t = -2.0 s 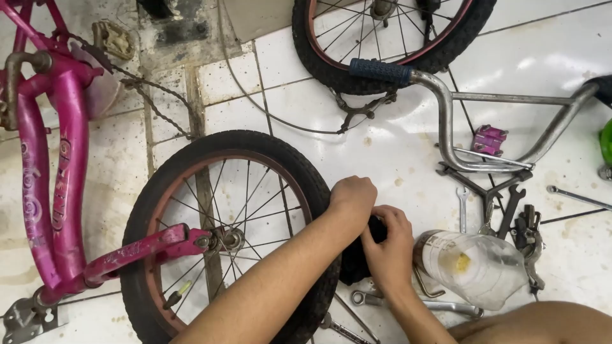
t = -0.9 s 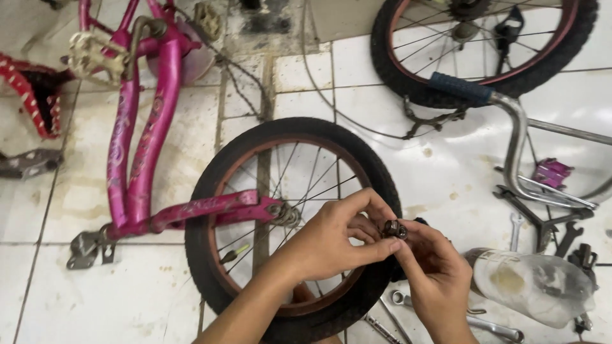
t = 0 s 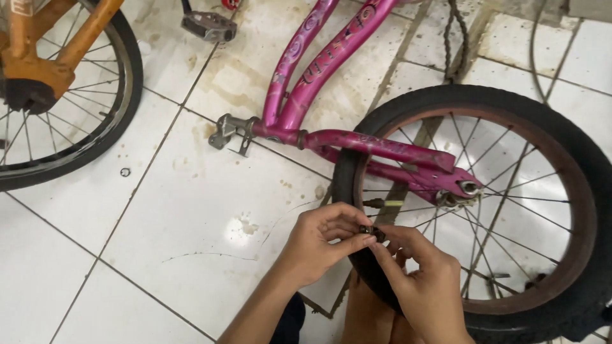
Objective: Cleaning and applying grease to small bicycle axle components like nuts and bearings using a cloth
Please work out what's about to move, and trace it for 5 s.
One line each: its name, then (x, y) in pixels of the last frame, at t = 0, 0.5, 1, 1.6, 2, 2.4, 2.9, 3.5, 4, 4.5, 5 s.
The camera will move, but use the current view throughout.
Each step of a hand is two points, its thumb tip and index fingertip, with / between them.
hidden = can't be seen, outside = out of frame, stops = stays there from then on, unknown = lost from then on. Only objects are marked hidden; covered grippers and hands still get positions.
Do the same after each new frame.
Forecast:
small dark axle nuts and washers: (373, 232) (298, 229) (296, 220) (293, 229) stops
small metal bearing ring: (470, 188) (470, 188) (470, 188) (470, 188) (470, 188) (470, 188) (478, 182) (479, 184) (478, 186) (481, 185) (545, 222)
left hand: (369, 244)/(369, 225) (284, 232)/(282, 219) (279, 219)/(275, 209) (293, 214)/(289, 202) (413, 209)/(417, 193) (472, 184)/(469, 177) (472, 177)/(469, 172) (478, 184)/(471, 176) (479, 183)/(464, 185) (487, 182)/(473, 183) (572, 226)/(557, 221)
right hand: (375, 251)/(381, 234) (290, 240)/(294, 224) (285, 223)/(286, 212) (289, 280)/(302, 243) (449, 215)/(458, 199) (482, 205)/(492, 188) (486, 197)/(498, 183) (486, 197)/(498, 181) (486, 200)/(497, 183) (496, 197)/(502, 180) (565, 240)/(585, 220)

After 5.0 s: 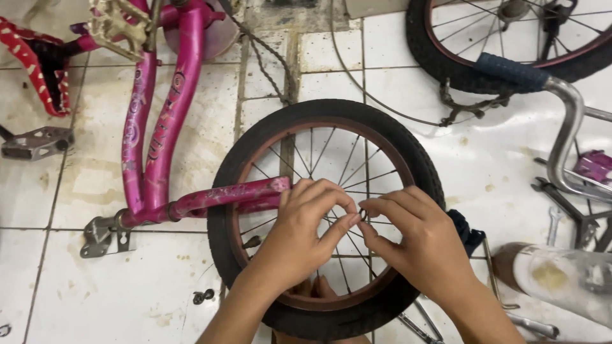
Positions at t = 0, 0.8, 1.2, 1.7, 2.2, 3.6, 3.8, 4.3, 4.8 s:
small metal bearing ring: (361, 214) (469, 263) (526, 289) outside outside outside outside outside (551, 255)
clear plastic grease container: (557, 277) (557, 277) (557, 277) (611, 283) outside outside outside outside outside
left hand: (357, 220)/(352, 217) (514, 276)/(510, 275) (539, 300)/(534, 301) outside outside outside outside outside (569, 273)/(565, 269)
right hand: (364, 231)/(367, 210) (611, 308)/(588, 293) (549, 289)/(561, 296) outside outside outside outside outside outside

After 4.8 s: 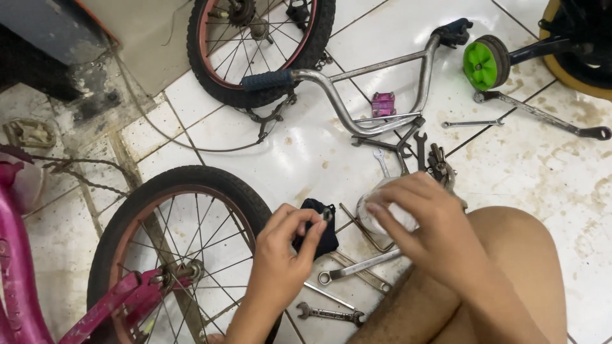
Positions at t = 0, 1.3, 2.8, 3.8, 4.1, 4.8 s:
small metal bearing ring: (326, 216) (286, 236) (294, 231) (287, 228) (289, 226) (280, 224)
dark navy cloth: (319, 227) (303, 230) (302, 231) (294, 233) stops
left hand: (321, 229)/(320, 227) (287, 244)/(285, 245) (291, 241)/(289, 233) (284, 227)/(284, 230) (286, 229)/(284, 228) (275, 231)/(278, 229)
right hand: (372, 212)/(371, 205) (308, 239)/(299, 228) (307, 227)/(297, 223) (303, 222)/(286, 227) (301, 228)/(290, 228) (299, 227)/(286, 227)

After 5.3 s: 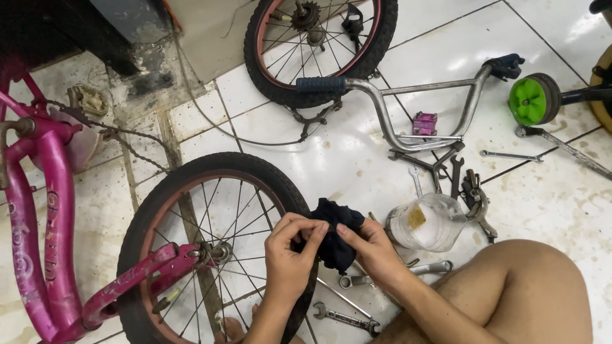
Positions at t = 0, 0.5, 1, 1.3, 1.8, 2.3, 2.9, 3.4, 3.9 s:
left hand: (326, 229)/(326, 231) (327, 231)/(324, 227) (340, 240)/(333, 222) (335, 235)/(330, 219) (336, 234)/(333, 219) (336, 233)/(331, 208) (326, 225)/(322, 226) (328, 226)/(326, 224) (335, 228)/(331, 226)

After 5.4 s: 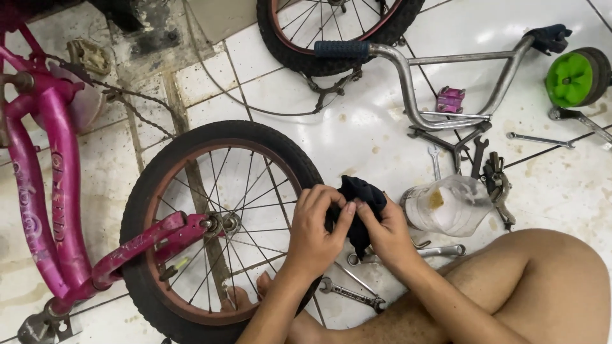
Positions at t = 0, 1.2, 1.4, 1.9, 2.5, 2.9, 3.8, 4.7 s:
small metal bearing ring: hidden hidden hidden (343, 200) (351, 209) (355, 214) (348, 217) (348, 215)
dark navy cloth: (361, 208) (357, 214) (361, 216) (367, 210) (372, 219) (370, 222) stops
left hand: (354, 204)/(346, 214) (343, 203)/(344, 212) (352, 211)/(347, 194) (344, 205)/(344, 197) (352, 214)/(352, 198) (356, 224)/(350, 201) (347, 224)/(345, 214) (346, 220)/(345, 216)
right hand: (360, 204)/(351, 205) (357, 206)/(348, 213) (366, 205)/(356, 214) (374, 198)/(366, 203) (382, 208)/(372, 211) (375, 209)/(363, 208) (371, 213)/(360, 212) (370, 213)/(359, 210)

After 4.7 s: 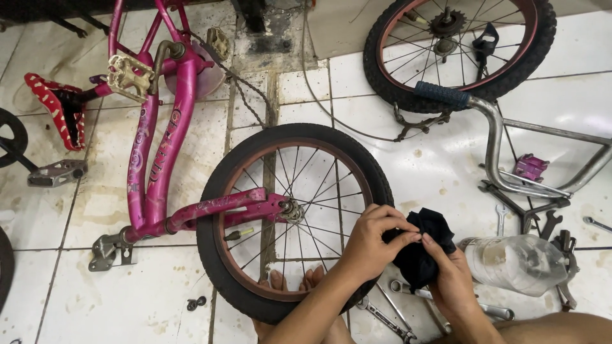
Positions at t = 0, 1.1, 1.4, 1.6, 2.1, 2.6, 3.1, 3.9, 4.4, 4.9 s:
small metal bearing ring: (420, 234) (418, 225) (418, 221) (418, 221) (418, 220) (420, 218) (417, 218) (419, 225) (423, 238) (424, 232)
dark navy cloth: (423, 248) (424, 244) (423, 244) (424, 245) (422, 245) (420, 244) (418, 244) (421, 247) (417, 266) (420, 255)
left hand: (416, 238)/(416, 234) (417, 234)/(419, 220) (419, 229)/(417, 214) (418, 228)/(417, 216) (417, 226)/(416, 221) (416, 225)/(413, 223) (415, 226)/(410, 226) (417, 235)/(415, 220) (420, 248)/(419, 227) (422, 243)/(424, 226)
right hand: (430, 241)/(418, 236) (442, 237)/(419, 231) (438, 242)/(417, 237) (436, 243)/(419, 238) (425, 249)/(412, 246) (422, 249)/(412, 249) (416, 248)/(408, 252) (423, 254)/(411, 252) (431, 262)/(419, 251) (429, 256)/(418, 246)

